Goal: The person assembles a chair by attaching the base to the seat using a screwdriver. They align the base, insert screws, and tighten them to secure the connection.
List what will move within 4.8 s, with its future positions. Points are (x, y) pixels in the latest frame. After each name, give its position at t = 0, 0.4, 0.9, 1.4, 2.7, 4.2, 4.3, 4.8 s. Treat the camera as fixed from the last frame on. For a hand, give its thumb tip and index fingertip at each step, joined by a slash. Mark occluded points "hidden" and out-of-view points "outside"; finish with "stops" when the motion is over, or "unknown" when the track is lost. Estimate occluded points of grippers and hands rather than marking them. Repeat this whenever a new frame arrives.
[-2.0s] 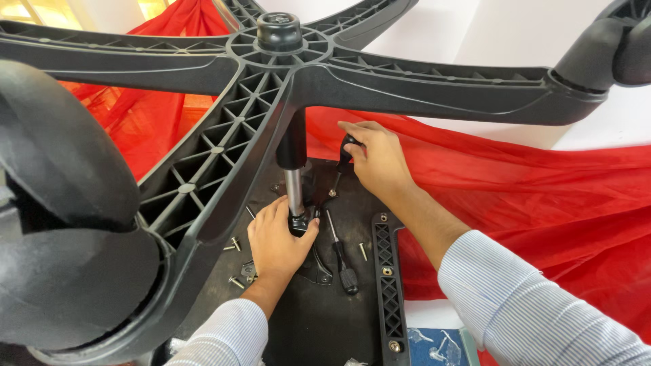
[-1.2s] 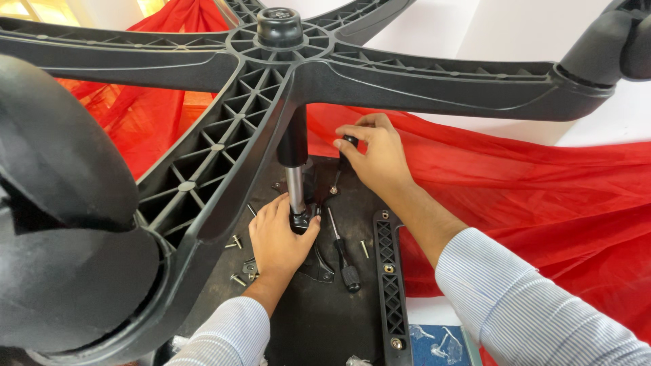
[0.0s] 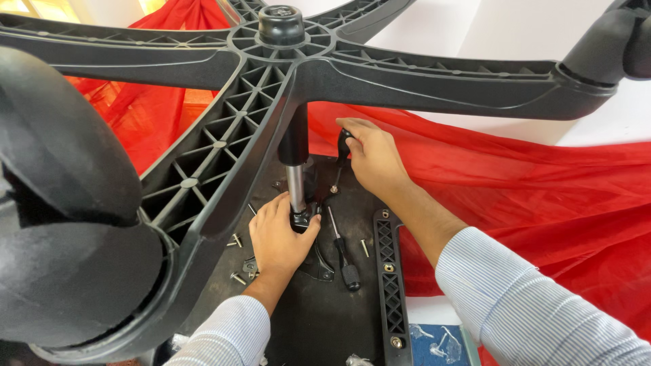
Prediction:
right hand: (349, 139)/(338, 118) (350, 140)/(340, 126) (350, 141)/(343, 125) (350, 142)/(341, 117) (347, 149)/(347, 129) (343, 145)/(343, 125) (348, 146)/(345, 127) (353, 147)/(353, 131)

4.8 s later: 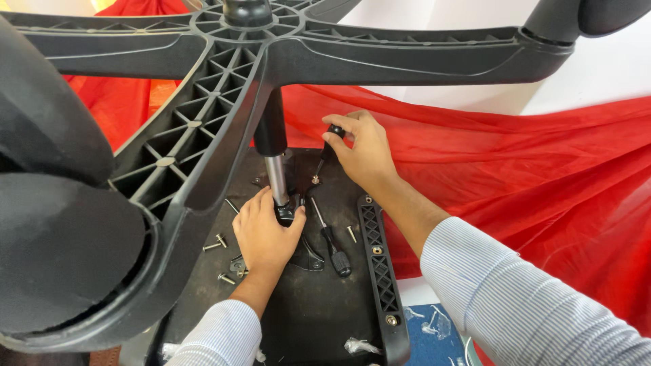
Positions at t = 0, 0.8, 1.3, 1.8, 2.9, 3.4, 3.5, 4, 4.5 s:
black-handled screwdriver: (330, 145) (330, 144) (328, 148) (343, 151) (326, 159) (317, 143) (318, 142) (317, 142) (313, 138)
left hand: (301, 210)/(276, 189) (301, 212)/(277, 192) (301, 213)/(278, 191) (301, 214)/(271, 190) (332, 166)/(322, 128) (323, 153)/(316, 118) (322, 152)/(315, 118) (320, 153)/(315, 120) (321, 131)/(314, 125)
right hand: (331, 139)/(330, 123) (334, 137)/(328, 109) (331, 144)/(327, 114) (349, 147)/(355, 124) (350, 179)/(368, 147) (339, 240)/(349, 212) (339, 241)/(348, 213) (338, 240)/(346, 217) (338, 241)/(345, 218)

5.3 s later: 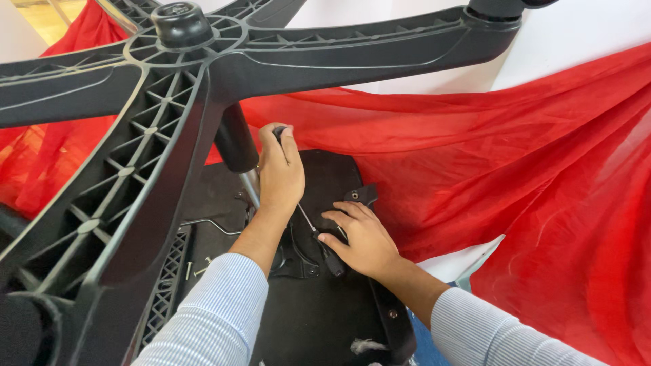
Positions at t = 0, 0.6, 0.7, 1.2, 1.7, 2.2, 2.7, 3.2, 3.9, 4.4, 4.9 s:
left hand: (288, 131)/(284, 128) (297, 136)/(294, 130) (298, 136)/(292, 129) (306, 133)/(292, 132) (288, 135)/(285, 127) (307, 138)/(285, 141) (289, 134)/(289, 127) (310, 135)/(290, 136) (299, 124)/(296, 135) (277, 123)/(282, 127) (307, 133)/(291, 138)
right hand: (323, 237)/(326, 214) (322, 237)/(327, 214) (322, 237)/(327, 214) (325, 236)/(327, 219) (347, 228)/(334, 215) (351, 235)/(334, 221) (353, 236)/(339, 221) (352, 237)/(336, 220) (351, 238)/(332, 223) stops

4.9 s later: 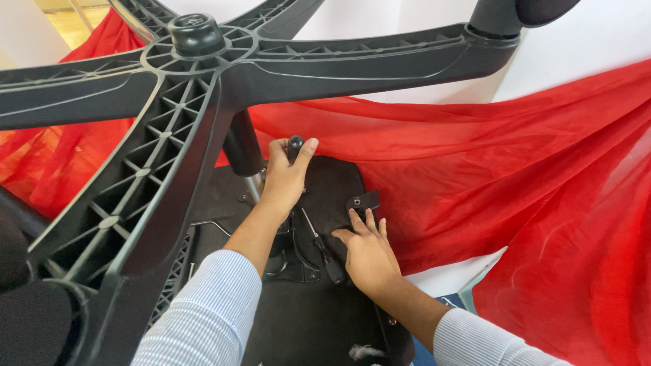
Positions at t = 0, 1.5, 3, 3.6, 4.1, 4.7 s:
left hand: (313, 142)/(297, 147) (275, 130)/(282, 138) (290, 148)/(299, 157) (306, 133)/(308, 136) (287, 126)/(302, 137) (309, 130)/(311, 133)

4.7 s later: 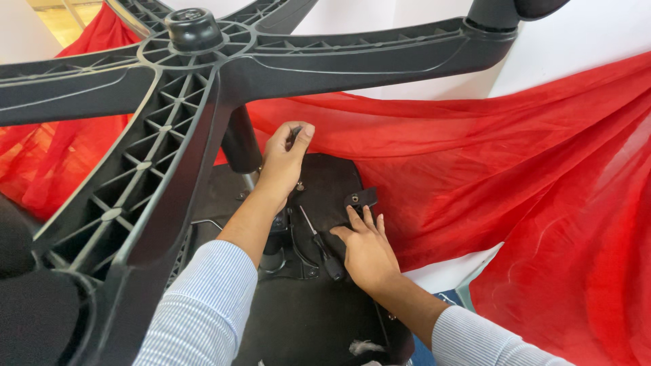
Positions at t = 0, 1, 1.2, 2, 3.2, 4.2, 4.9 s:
left hand: (311, 127)/(312, 130) (309, 133)/(293, 128) (304, 135)/(300, 141) (291, 128)/(283, 124) (295, 133)/(295, 138) (296, 133)/(283, 128) (310, 141)/(288, 142)

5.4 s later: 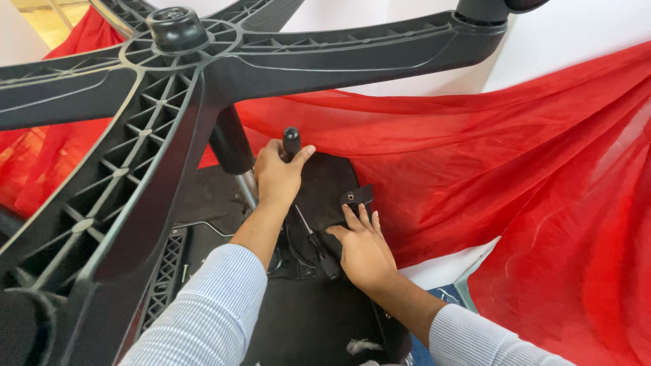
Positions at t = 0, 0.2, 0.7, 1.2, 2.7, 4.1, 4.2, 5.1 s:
black-handled screwdriver: (291, 145) (291, 151) (316, 190) (348, 230) (361, 236) stops
left hand: (313, 148)/(291, 155) (315, 147)/(288, 161) (340, 183)/(318, 177) (375, 232)/(337, 180) (297, 192)/(299, 186) (293, 196)/(293, 185) (292, 198)/(295, 193) (327, 182)/(307, 182)
right hand: (350, 243)/(331, 228) (351, 243)/(332, 227) (345, 232)/(334, 211) (344, 231)/(338, 198) (345, 232)/(343, 213) stops

